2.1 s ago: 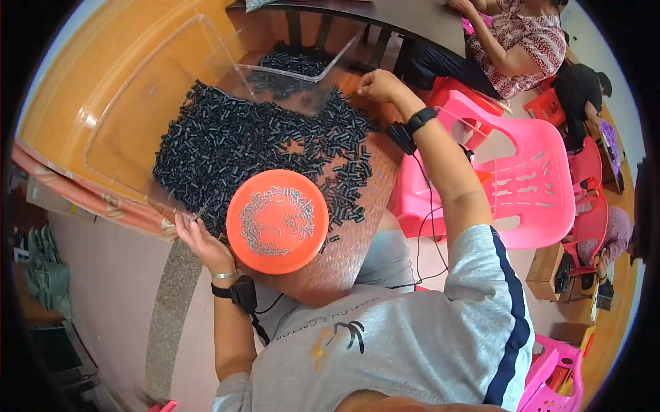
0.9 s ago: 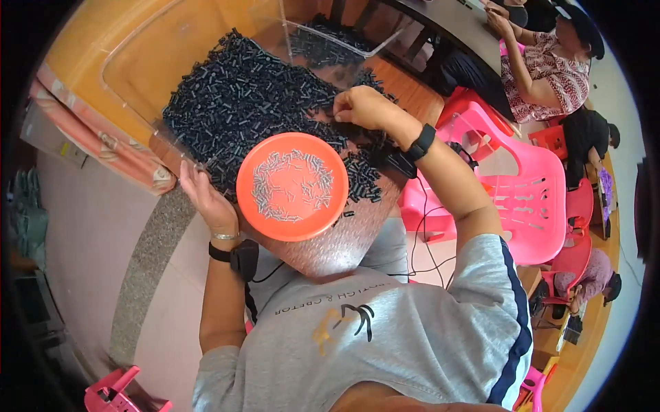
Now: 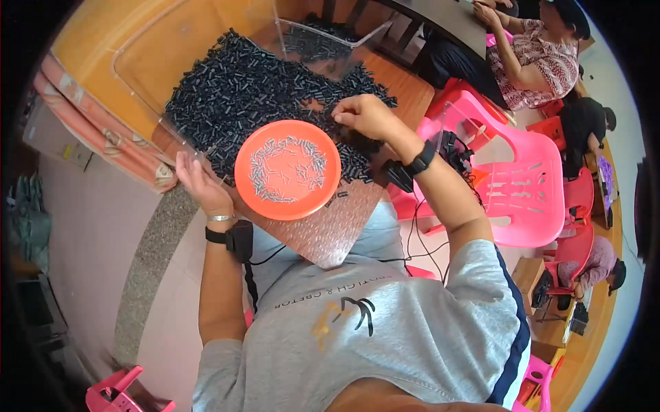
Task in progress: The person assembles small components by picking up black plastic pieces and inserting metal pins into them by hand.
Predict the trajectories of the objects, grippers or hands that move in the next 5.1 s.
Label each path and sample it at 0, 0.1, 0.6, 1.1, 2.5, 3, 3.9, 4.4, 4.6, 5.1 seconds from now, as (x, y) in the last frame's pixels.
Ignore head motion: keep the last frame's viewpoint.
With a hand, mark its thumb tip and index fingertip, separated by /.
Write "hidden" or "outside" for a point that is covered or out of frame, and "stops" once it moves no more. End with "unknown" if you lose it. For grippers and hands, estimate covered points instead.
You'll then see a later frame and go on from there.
black plastic piece: hidden (334, 123) (309, 174) hidden (282, 194) (277, 192) (264, 193) (235, 199) (231, 202) (255, 205)
left hand: (192, 162)/(181, 152) (184, 167)/(174, 155) (277, 179)/(293, 179) (293, 195)/(307, 198) (279, 195)/(283, 188) (269, 191)/(279, 190) (256, 192)/(266, 191) (226, 200)/(236, 199) (222, 202)/(234, 200) (246, 204)/(257, 204)
right hand: (334, 120)/(332, 116) (335, 122)/(332, 122) (317, 172)/(306, 169) (310, 196)/(301, 188) (298, 202)/(293, 197) (306, 185)/(296, 185) (313, 178)/(304, 172) (306, 172)/(301, 166) (294, 177)/(290, 171) (292, 172)/(291, 166)

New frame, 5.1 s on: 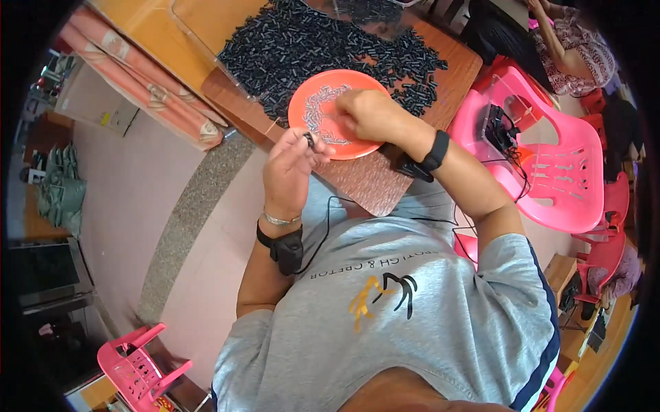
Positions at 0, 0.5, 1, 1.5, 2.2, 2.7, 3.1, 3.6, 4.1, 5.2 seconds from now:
black plastic piece: (309, 139) (333, 148) (338, 152) (337, 149) (320, 146) (318, 144) (318, 145) (318, 143) (334, 147) (351, 157)
small black plastic insert: hidden hidden hidden hidden (361, 119) (361, 119) (361, 119) (358, 120) (355, 121) (353, 148)
left hand: (301, 137)/(311, 139) (328, 146)/(336, 146) (335, 149)/(339, 152) (329, 144)/(342, 138) (313, 144)/(324, 145) (310, 142)/(320, 145) (311, 142)/(320, 146) (308, 141)/(320, 143) (326, 144)/(337, 150) (344, 154)/(354, 159)
right hand: (346, 118)/(345, 113) (346, 124)/(339, 123) (339, 138)/(336, 142) (343, 161)/(335, 141) (397, 121)/(395, 111) (429, 130)/(429, 128) (415, 125)/(414, 119) (361, 122)/(361, 115) (359, 120)/(352, 118) (360, 138)/(353, 142)

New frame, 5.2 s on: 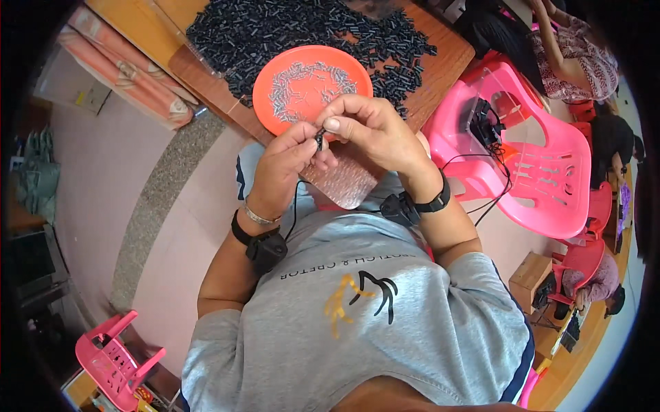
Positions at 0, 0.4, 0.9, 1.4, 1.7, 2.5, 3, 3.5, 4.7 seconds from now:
black plastic piece: (319, 142) (325, 151) (325, 156) (323, 147) (312, 134) (309, 141) (308, 134) (305, 143) hidden
small black plastic insert: (321, 132) (329, 142) (329, 147) (323, 142) (311, 127) hidden hidden hidden hidden
left hand: (311, 138)/(323, 144) (317, 146)/(334, 141) (319, 150)/(338, 145) (316, 142)/(329, 147) (306, 134)/(321, 132) (296, 137)/(313, 124) (300, 132)/(315, 127) (294, 137)/(313, 128) (263, 123)/(278, 122)
right hand: (330, 121)/(321, 125) (332, 130)/(329, 134) (332, 137)/(327, 145) (324, 136)/(320, 138) (319, 150)/(313, 125) (316, 149)/(313, 131) (308, 148)/(303, 120) (309, 151)/(303, 132) (348, 32)/(347, 29)

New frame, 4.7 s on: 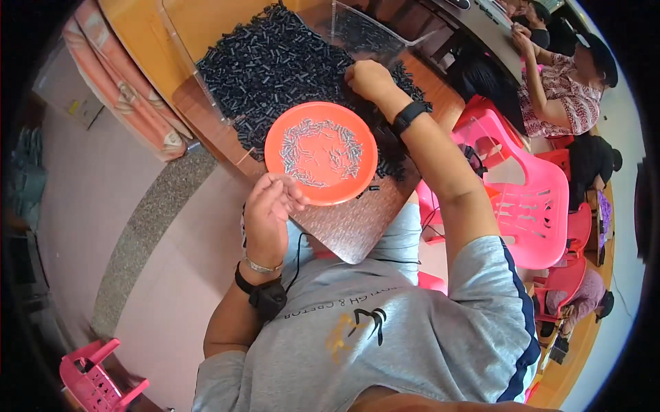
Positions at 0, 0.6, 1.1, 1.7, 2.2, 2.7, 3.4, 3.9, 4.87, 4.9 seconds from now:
black plastic piece: hidden (350, 100) (335, 193) (323, 206) (311, 201) (306, 195) (322, 209) (324, 211) (308, 206) (308, 205)
left hand: (276, 181)/(291, 182) (290, 186)/(305, 188) (323, 197)/(339, 199) (313, 202)/(328, 207) (304, 199)/(314, 200) (299, 193)/(309, 196) (316, 208)/(327, 209) (319, 208)/(326, 209) (300, 200)/(311, 204) (300, 201)/(311, 204)
right hand: (351, 84)/(349, 80) (352, 97)/(345, 97) (344, 186)/(334, 186) (330, 215)/(325, 200) (335, 184)/(331, 172) (322, 140)/(324, 134) (334, 192)/(329, 190) (328, 201)/(324, 202) (391, 125)/(391, 120) (388, 124)/(387, 119)

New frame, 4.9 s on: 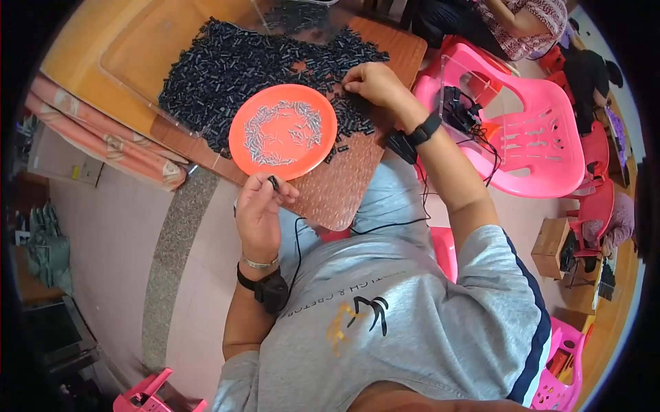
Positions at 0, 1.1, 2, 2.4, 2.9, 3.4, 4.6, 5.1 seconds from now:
black plastic piece: (273, 183) hidden (237, 184) (239, 186) (237, 184) (222, 186) stops
right hand: (346, 86)/(345, 82) (348, 81)/(347, 76) (356, 93)/(355, 84) (337, 91)/(336, 83) (350, 84)/(350, 80) (347, 95)/(344, 90) (337, 62)/(330, 57) (329, 69)/(324, 65)

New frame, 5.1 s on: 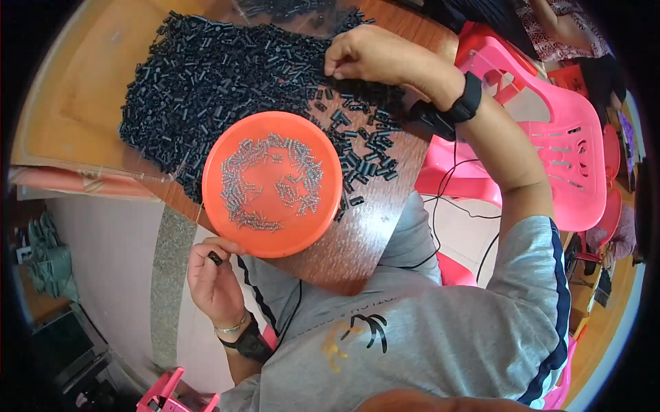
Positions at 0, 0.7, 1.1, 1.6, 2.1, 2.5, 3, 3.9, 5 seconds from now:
black plastic piece: (214, 257) (215, 258) (216, 259) (214, 257) (211, 258) (209, 256) (209, 255) (213, 319) (296, 304)
small black plastic insert: hidden hidden hidden hidden hidden hidden hidden (318, 197) (291, 281)
right hand: (337, 74)/(330, 67) (329, 73)/(323, 67) (360, 67)/(353, 60) (363, 101)/(359, 93) (372, 66)/(369, 57) (346, 76)/(340, 71) (366, 89)/(358, 81) (330, 210)/(299, 185) (299, 279)/(274, 270)

